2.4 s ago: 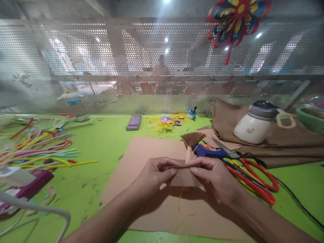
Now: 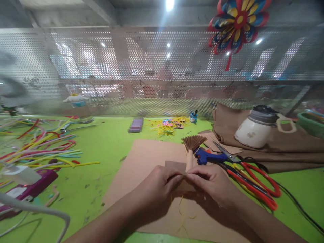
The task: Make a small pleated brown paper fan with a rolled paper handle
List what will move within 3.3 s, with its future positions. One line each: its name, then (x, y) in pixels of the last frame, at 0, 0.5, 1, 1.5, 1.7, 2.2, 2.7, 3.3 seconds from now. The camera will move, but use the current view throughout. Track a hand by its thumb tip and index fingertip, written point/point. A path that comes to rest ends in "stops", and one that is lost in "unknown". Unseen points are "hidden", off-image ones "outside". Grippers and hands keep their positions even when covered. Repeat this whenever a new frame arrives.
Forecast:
small pleated brown paper piece: (184, 182) (184, 184) (185, 185) (185, 178) (186, 177) (185, 173) (188, 189) (186, 189)
left hand: (184, 178)/(184, 194) (180, 189)/(185, 196) (185, 180)/(183, 196) (184, 171)/(188, 184) (182, 171)/(187, 184) (179, 167)/(184, 179) (184, 178)/(183, 190) (186, 182)/(184, 188)
right hand: (185, 176)/(183, 184) (187, 176)/(189, 188) (186, 176)/(190, 188) (190, 167)/(193, 178) (191, 166)/(194, 175) (193, 163)/(196, 172) (192, 193)/(185, 188) (185, 181)/(185, 192)

